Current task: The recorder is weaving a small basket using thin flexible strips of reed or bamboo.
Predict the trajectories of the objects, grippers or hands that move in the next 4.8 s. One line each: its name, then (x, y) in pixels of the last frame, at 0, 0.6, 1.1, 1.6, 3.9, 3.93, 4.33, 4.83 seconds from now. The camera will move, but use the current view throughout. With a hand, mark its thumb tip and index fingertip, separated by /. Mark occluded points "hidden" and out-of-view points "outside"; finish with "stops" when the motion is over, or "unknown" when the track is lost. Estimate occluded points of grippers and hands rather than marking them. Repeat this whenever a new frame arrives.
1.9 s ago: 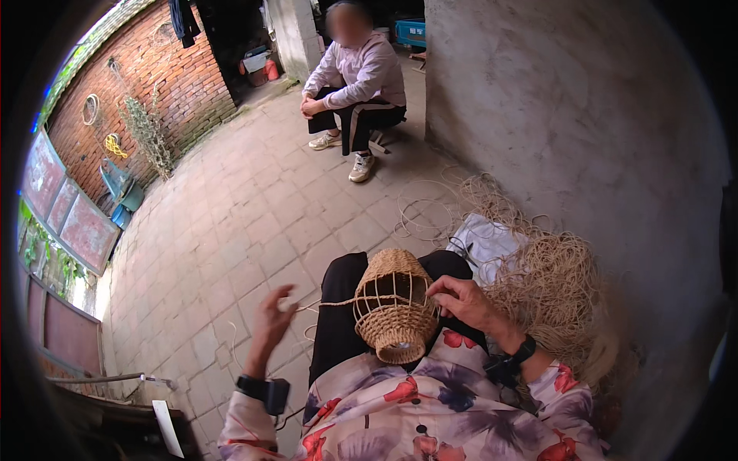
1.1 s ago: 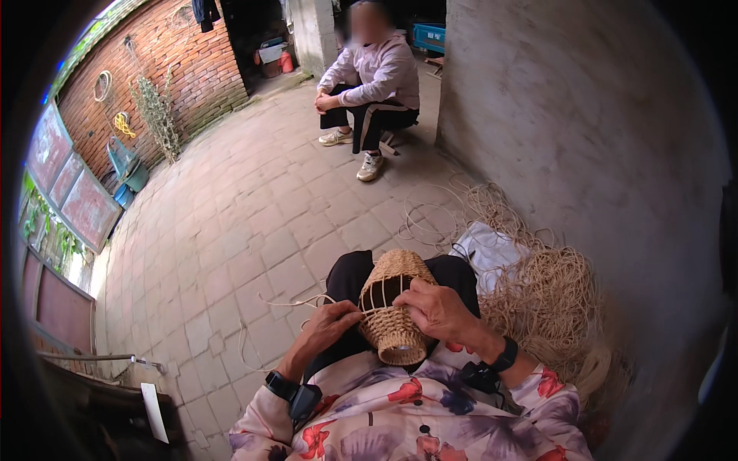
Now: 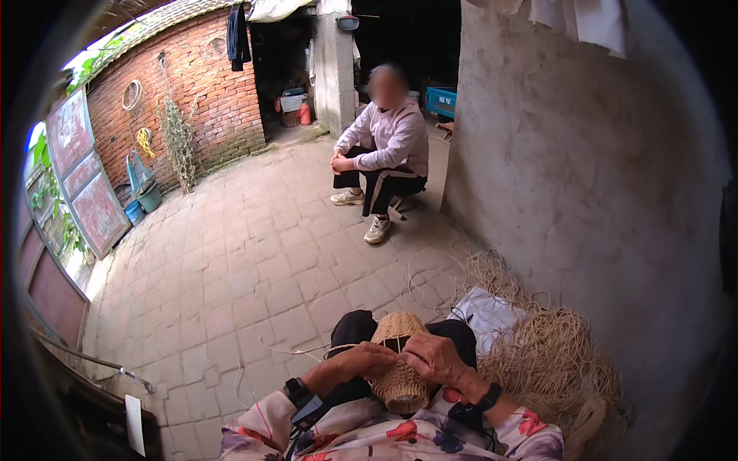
thin weaving strand: (323, 348) (326, 345) (334, 347) (333, 346) (340, 334) (341, 333) (345, 341) (343, 344)
left hand: (394, 357)/(399, 365) (385, 355)/(382, 352) (370, 378)/(369, 377) (362, 358)/(361, 334) (398, 351)/(402, 335) (402, 351)/(403, 334) (404, 357)/(408, 355) (384, 355)/(386, 351)
right hand: (404, 358)/(409, 355) (422, 342)/(423, 339) (431, 341)/(429, 339) (447, 346)/(443, 347) (428, 357)/(426, 356) (431, 356)/(429, 355) (436, 355)/(433, 355) (414, 357)/(417, 351)

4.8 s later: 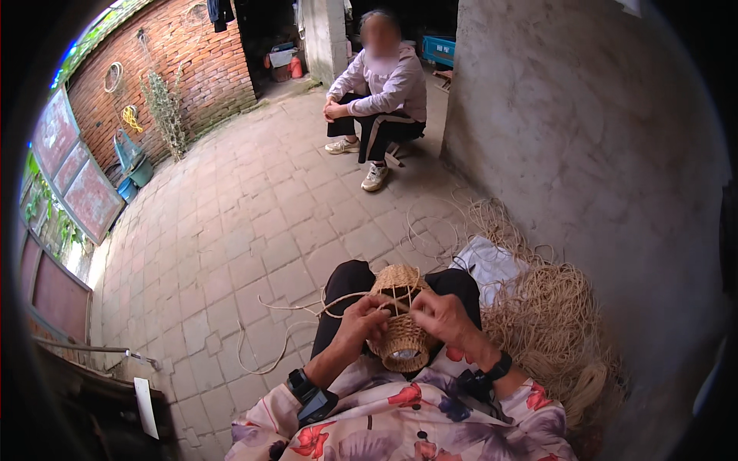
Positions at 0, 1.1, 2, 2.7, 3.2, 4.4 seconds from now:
thin weaving strand: (340, 298) (339, 283) (341, 286) stops
left hand: (385, 309)/(387, 304) (387, 288)/(385, 289) (395, 305)/(394, 297) (375, 310)/(375, 300) (375, 315)/(372, 311) (363, 309)/(365, 309)
right hand: (417, 310)/(420, 304) (400, 326)/(402, 314) (408, 331)/(406, 321) (408, 332)/(404, 318) (422, 317)/(420, 306) (434, 311)/(431, 310)

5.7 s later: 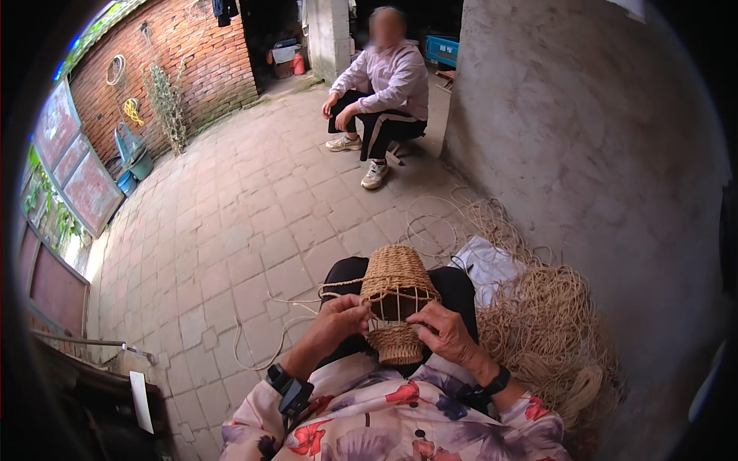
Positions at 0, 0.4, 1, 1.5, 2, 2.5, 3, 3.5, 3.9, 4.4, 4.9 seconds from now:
thin weaving strand: (343, 281) (339, 280) (340, 284) (342, 280) (341, 283) (341, 283) (341, 284) (334, 293) (355, 284) (344, 289) (348, 276)
left hand: (364, 306)/(367, 307) (385, 307)/(385, 302) (361, 320)/(364, 310) (367, 318)/(367, 306) (364, 314)/(358, 311) (375, 316)/(366, 312) (370, 316)/(365, 314) (314, 302)/(313, 298) (347, 285)/(350, 281) (356, 304)/(352, 303) (366, 302)/(366, 296)
right hand: (418, 329)/(412, 321) (416, 325)/(410, 316) (433, 314)/(426, 306) (415, 311)/(430, 304) (413, 308)/(426, 298) (416, 305)/(430, 298) stops

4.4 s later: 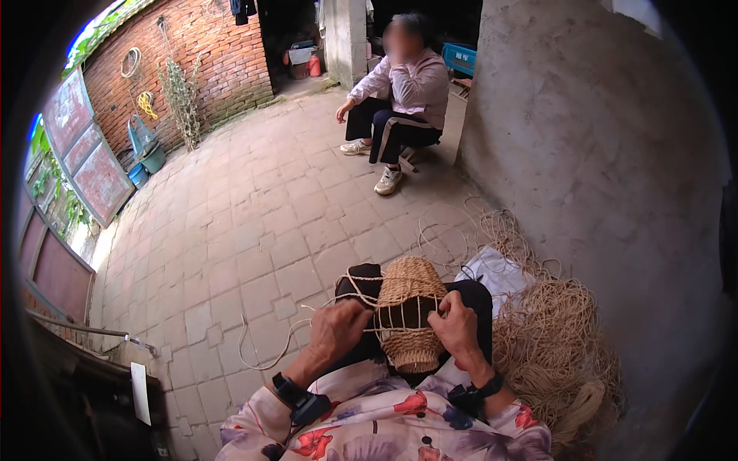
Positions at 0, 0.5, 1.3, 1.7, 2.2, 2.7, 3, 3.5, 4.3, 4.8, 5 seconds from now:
thin weaving strand: (355, 296) (360, 284) (360, 284) (272, 306) (304, 306) (304, 307) (306, 305) (307, 303) (348, 291) (360, 283) (362, 275)
left hand: (367, 312)/(362, 311) (376, 310)/(376, 305) (378, 310)/(377, 303) (223, 322)/(219, 323) (382, 331)/(378, 323) (380, 324)/(374, 323) (382, 322)/(379, 320) (386, 292)/(386, 289) (417, 320)/(427, 307) (410, 319)/(420, 294) (396, 320)/(402, 302)
right hand: (433, 312)/(446, 307) (432, 313)/(445, 308) (432, 313)/(446, 309) (433, 311)/(447, 307) (444, 316)/(453, 315) (442, 320)/(446, 320) (440, 327)/(444, 333) (415, 328)/(409, 312) (418, 332)/(421, 328) (422, 336)/(417, 329) (434, 327)/(424, 323)

